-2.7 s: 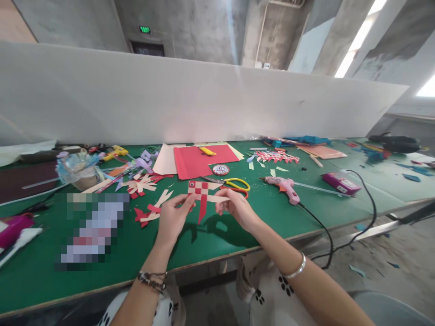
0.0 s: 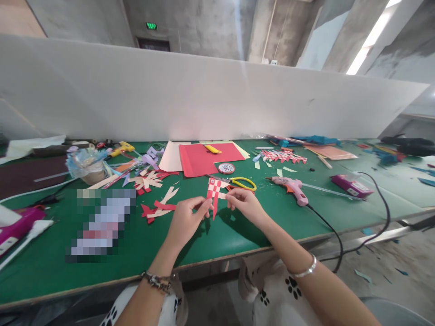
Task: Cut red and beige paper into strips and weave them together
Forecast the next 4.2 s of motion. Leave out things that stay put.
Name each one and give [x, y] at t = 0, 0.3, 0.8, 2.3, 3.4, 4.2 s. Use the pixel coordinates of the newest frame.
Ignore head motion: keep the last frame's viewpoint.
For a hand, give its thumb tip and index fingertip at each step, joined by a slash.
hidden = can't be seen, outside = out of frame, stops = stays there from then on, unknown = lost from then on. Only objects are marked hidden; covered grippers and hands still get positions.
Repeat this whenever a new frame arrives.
red and beige woven paper fish: [215, 189] [213, 188] [210, 185] [222, 204] [214, 193] [209, 191]
left hand: [212, 199]/[210, 215] [210, 198]/[207, 211] [204, 192]/[202, 192] [220, 206]/[214, 217] [214, 199]/[211, 205] [209, 195]/[209, 205]
right hand: [225, 196]/[226, 201] [223, 197]/[225, 202] [223, 198]/[224, 205] [224, 194]/[219, 199] [220, 197]/[221, 206] [215, 200]/[216, 205]

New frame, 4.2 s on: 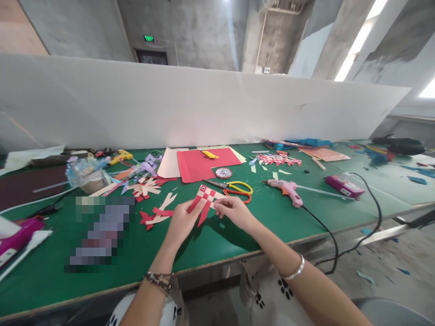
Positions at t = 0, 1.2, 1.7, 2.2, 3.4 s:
red and beige woven paper fish: [206, 196] [177, 187] stops
large red paper sheet: [195, 166] [195, 166] [191, 165] [189, 162] [190, 183]
right hand: [213, 205]/[213, 210] [142, 209]/[126, 213] [179, 180]/[182, 175] [189, 168]/[189, 168] [203, 220]/[205, 222]

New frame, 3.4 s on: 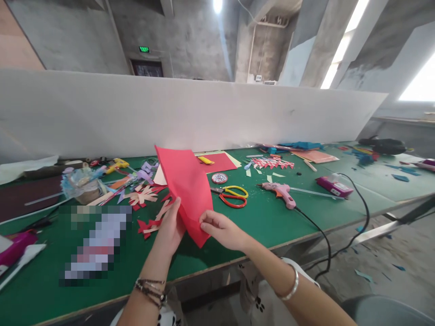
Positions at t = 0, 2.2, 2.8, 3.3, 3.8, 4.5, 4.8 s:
large red paper sheet: [187, 190] [201, 242] [202, 241] [215, 235] [212, 238] [209, 240] [207, 236]
right hand: [200, 226]/[202, 227] [210, 218]/[211, 220] [209, 219]/[210, 220] [214, 212]/[214, 214] [221, 212]/[222, 217] [217, 215]/[213, 211] [227, 205]/[227, 211]

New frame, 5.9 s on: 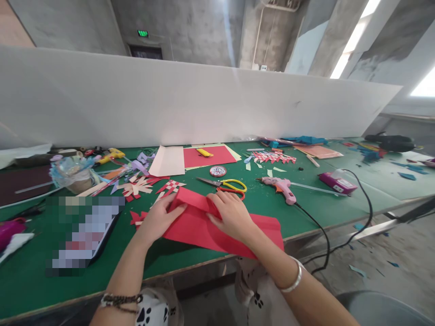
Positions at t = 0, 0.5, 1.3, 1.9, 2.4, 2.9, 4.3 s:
large red paper sheet: [214, 226] [215, 250] [217, 268] [217, 268] [217, 271] [214, 271] [219, 238]
left hand: [187, 202]/[187, 194] [172, 197]/[176, 192] [199, 203]/[200, 212] [204, 200]/[195, 216] [206, 201]/[199, 217] [204, 200]/[197, 216] [191, 198]/[194, 196]
right hand: [210, 213]/[210, 201] [213, 205]/[226, 211] [211, 199]/[208, 212] [211, 202]/[212, 214] [212, 200]/[219, 215] [211, 200]/[217, 214] [233, 186]/[231, 201]

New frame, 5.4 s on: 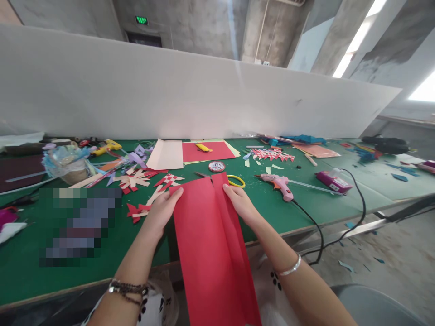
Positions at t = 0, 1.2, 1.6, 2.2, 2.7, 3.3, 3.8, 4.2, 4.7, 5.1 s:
large red paper sheet: [212, 254] [209, 252] [209, 253] [225, 242] [208, 246] [210, 241] [203, 240] [204, 234] [204, 237] [198, 234]
left hand: [185, 188]/[187, 194] [134, 191]/[114, 186] [164, 183]/[173, 188] unknown
right hand: [222, 184]/[217, 197] [224, 182]/[224, 196] [222, 181]/[224, 196] [238, 172]/[237, 187] [213, 194]/[206, 197] [224, 181]/[220, 193] [222, 182]/[219, 193] [221, 183]/[216, 193] [225, 181]/[226, 196] [225, 180]/[224, 195]

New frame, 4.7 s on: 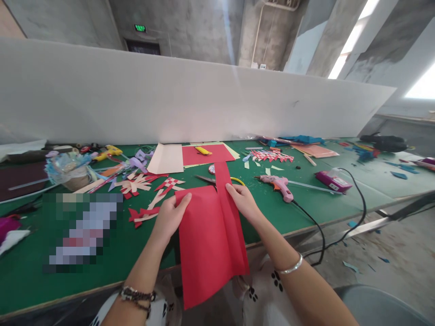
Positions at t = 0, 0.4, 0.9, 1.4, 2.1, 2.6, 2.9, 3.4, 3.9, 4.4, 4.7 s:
large red paper sheet: [205, 240] [199, 237] [190, 228] [199, 219] [188, 206] [194, 201] [193, 197] [178, 188] [206, 188] [202, 193] [211, 184]
folded red paper strip: hidden hidden hidden hidden [221, 193] [227, 186] [232, 183] [213, 212] [208, 228] [210, 240] [203, 249]
left hand: [194, 194]/[193, 202] [190, 191]/[189, 199] [181, 189]/[182, 193] [190, 191]/[192, 194] [175, 188]/[176, 188] [194, 196]/[194, 195] [190, 193]/[189, 190] [166, 184]/[170, 179] [196, 193]/[197, 209] [211, 203]/[203, 222] [217, 214]/[217, 220]
right hand: [225, 184]/[227, 199] [225, 182]/[224, 197] [229, 179]/[229, 194] [222, 187]/[221, 200] [226, 185]/[226, 199] [230, 183]/[231, 194] [234, 179]/[239, 191] [215, 206]/[226, 212] [206, 223]/[196, 207] [228, 189]/[226, 194] [239, 176]/[237, 175]

